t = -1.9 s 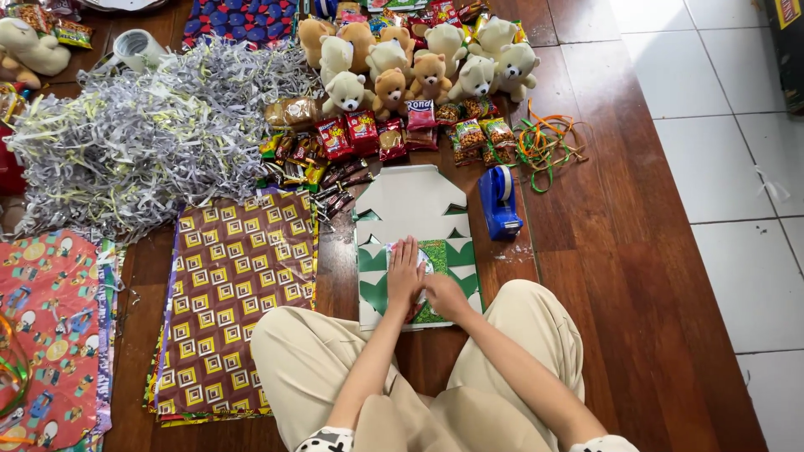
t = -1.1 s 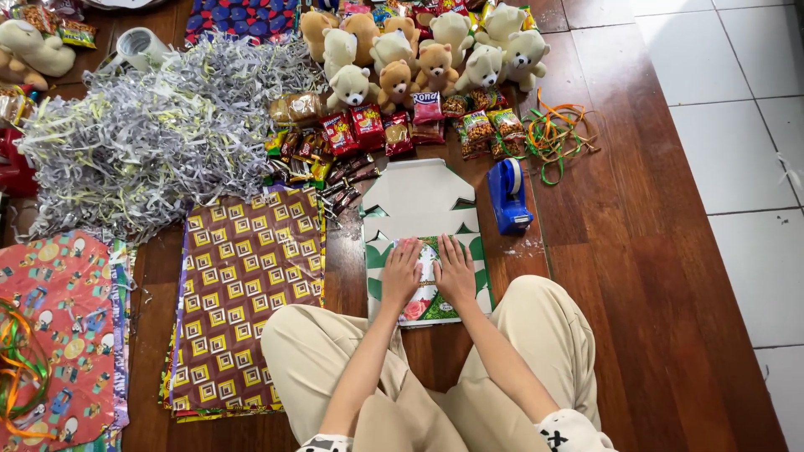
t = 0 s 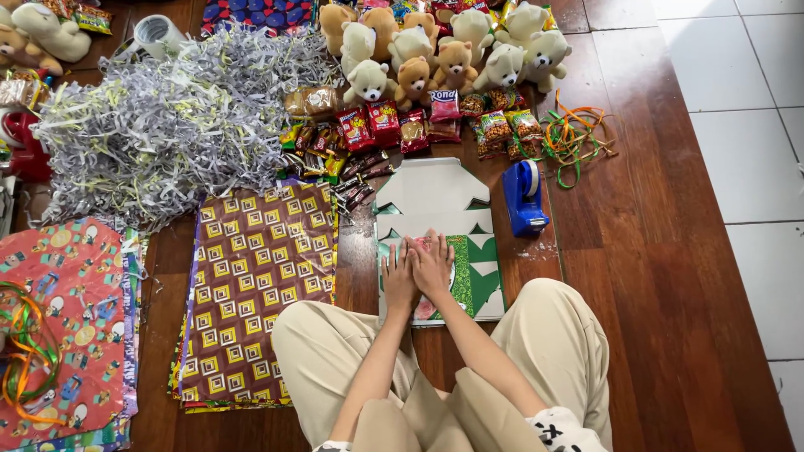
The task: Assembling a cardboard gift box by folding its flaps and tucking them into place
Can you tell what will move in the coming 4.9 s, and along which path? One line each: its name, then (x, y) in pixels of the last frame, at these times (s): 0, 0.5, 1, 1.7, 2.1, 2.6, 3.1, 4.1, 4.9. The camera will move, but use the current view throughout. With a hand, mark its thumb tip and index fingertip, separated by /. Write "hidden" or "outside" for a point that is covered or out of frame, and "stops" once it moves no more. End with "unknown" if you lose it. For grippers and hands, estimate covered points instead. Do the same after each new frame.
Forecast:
left hand: (416, 267)/(414, 246) (413, 267)/(412, 245) (441, 259)/(442, 238) (417, 265)/(412, 241) (417, 265)/(410, 240) (417, 265)/(407, 241) (416, 264)/(406, 241) (447, 259)/(438, 234) (426, 260)/(418, 238)
right hand: (409, 249)/(407, 237) (456, 249)/(457, 236) (456, 256)/(464, 236) (456, 255)/(460, 235) (438, 257)/(440, 240) (415, 264)/(409, 245) (423, 260)/(434, 239) (451, 252)/(459, 232) (449, 250)/(453, 232)

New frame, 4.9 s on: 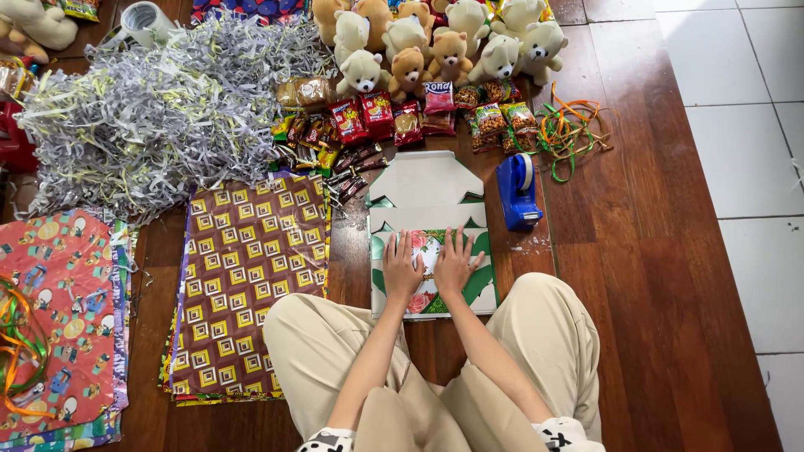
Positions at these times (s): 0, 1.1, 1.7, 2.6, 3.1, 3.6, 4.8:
green floral cardboard gift box blank: (431, 265) (430, 267) (431, 267) (435, 256) (432, 252) (425, 251) (428, 235)
left hand: (420, 255)/(412, 233) (407, 253)/(398, 231) (400, 249)/(398, 229) (429, 285)/(432, 268) (435, 289)/(447, 263) (420, 267)/(428, 265) (435, 312)/(441, 267)
right hand: (443, 245)/(447, 227) (455, 253)/(462, 233) (466, 269)/(478, 272) (487, 246)/(487, 230) (480, 249)/(490, 230) (469, 283)/(497, 231) (451, 169)/(454, 153)

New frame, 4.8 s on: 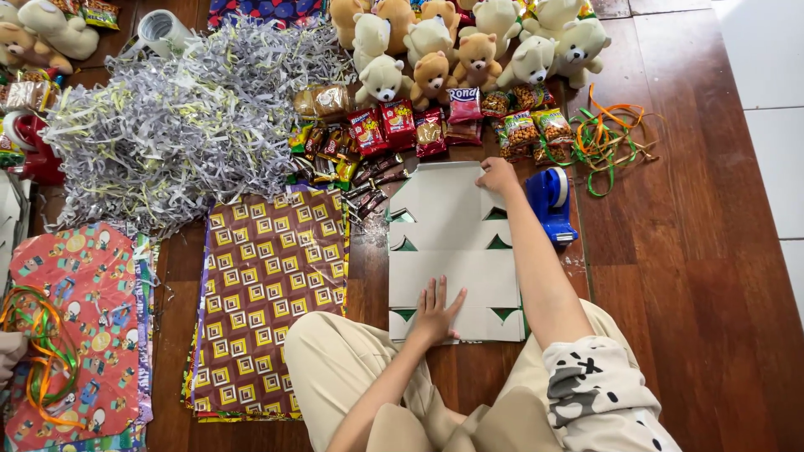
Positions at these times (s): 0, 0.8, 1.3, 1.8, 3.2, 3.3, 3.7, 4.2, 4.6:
green floral cardboard gift box blank: (452, 254) (451, 265) (450, 271) stops
left hand: (458, 337)/(465, 289) (458, 332)/(462, 286) (459, 333)/(458, 286) (441, 273)/(434, 248) (448, 245)/(449, 224) (448, 245)/(452, 224) (447, 242)/(446, 220) (416, 245)/(415, 224) (424, 248)/(417, 224)
right hand: (477, 183)/(480, 166) (475, 219)/(464, 216) (470, 280)/(457, 244) (447, 285)/(456, 245) (455, 240)/(463, 221) (454, 239)/(462, 223) (454, 238)/(459, 222) (454, 238)/(467, 220) (436, 242)/(444, 220)

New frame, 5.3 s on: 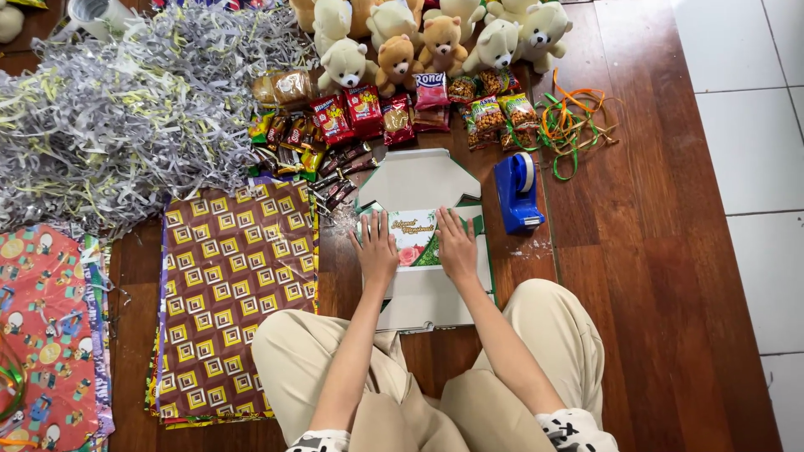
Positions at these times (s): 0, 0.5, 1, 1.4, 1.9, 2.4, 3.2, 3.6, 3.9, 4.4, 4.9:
green floral cardboard gift box blank: (423, 262) (422, 262) (423, 261) (424, 262) (426, 261) (424, 261) (428, 263) (427, 261) (424, 245) stops
left hand: (391, 235)/(385, 211) (433, 246)/(433, 221) (415, 236)/(405, 212) (424, 265)/(410, 241) (422, 270)/(413, 246) (425, 265)/(410, 240) (424, 277)/(419, 250) (430, 278)/(426, 253) (429, 274)/(425, 249) (417, 266)/(405, 241) (406, 281)/(374, 268)
right hand: (435, 229)/(437, 211) (441, 231)/(447, 208) (439, 230)/(446, 209) (437, 231)/(445, 210) (376, 232)/(380, 218) (433, 220)/(438, 202) (424, 282)/(437, 267) (427, 254)/(432, 251) (415, 228)/(416, 202) (417, 251)/(420, 226) (429, 274)/(436, 251)

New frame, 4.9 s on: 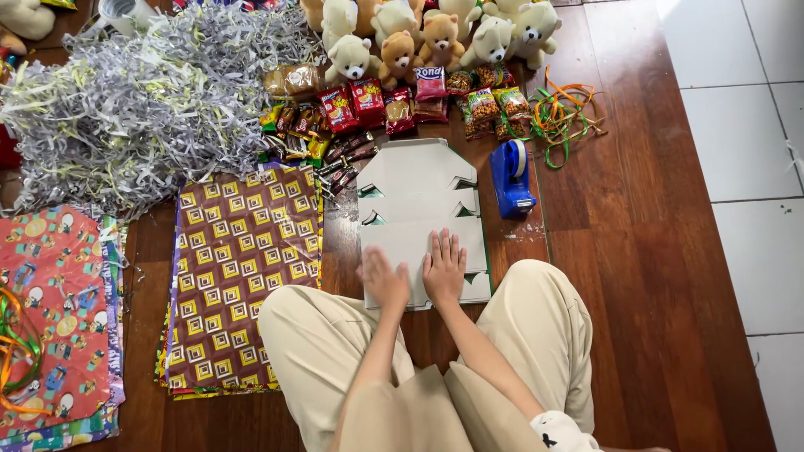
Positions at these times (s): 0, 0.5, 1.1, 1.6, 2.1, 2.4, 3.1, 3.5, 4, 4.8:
left hand: (405, 261)/(375, 249) (383, 313)/(372, 278) (404, 298)/(380, 268) (409, 296)/(361, 270) (394, 274)/(374, 264) (408, 272)/(401, 251) (413, 265)/(400, 242) (413, 266)/(403, 243) (413, 268)/(404, 251) (413, 265)/(402, 240)
right hand: (427, 254)/(433, 231) (426, 253)/(433, 231) (423, 255)/(432, 233) (399, 274)/(405, 243) (402, 271)/(406, 244) (418, 270)/(413, 241) (410, 262)/(403, 243) (394, 239)/(389, 222) (367, 218)/(357, 209) (389, 210)/(377, 196)

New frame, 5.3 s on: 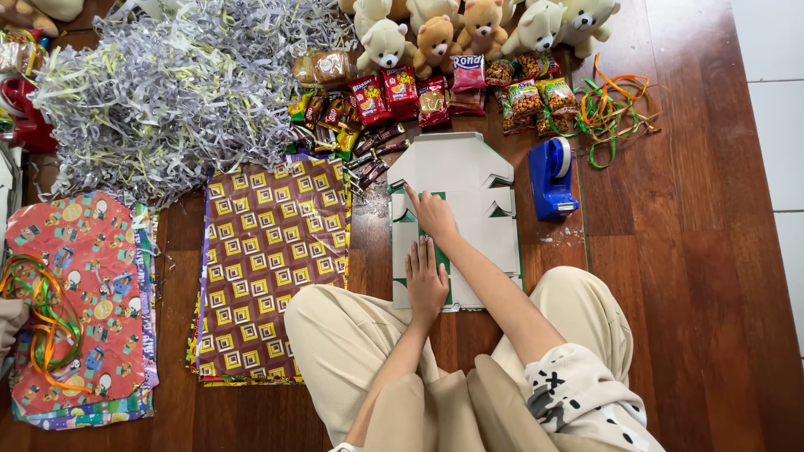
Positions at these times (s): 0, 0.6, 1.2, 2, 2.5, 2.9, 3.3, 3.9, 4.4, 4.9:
left hand: (441, 265)/(431, 238) (440, 264)/(431, 238) (444, 264)/(434, 239) (452, 257)/(439, 229) (454, 255)/(439, 227) (455, 256)/(437, 229) (454, 255)/(439, 227) (493, 322)/(480, 287) (489, 303)/(481, 273) (463, 284)/(462, 260)
right hand: (423, 203)/(403, 183) (427, 201)/(418, 179) (411, 193)/(415, 167) (401, 184)/(414, 157) (402, 184)/(413, 156) (440, 201)/(447, 178) (466, 244)/(465, 227) (508, 266)/(517, 263) (524, 253)/(512, 257) (489, 264)/(479, 254)

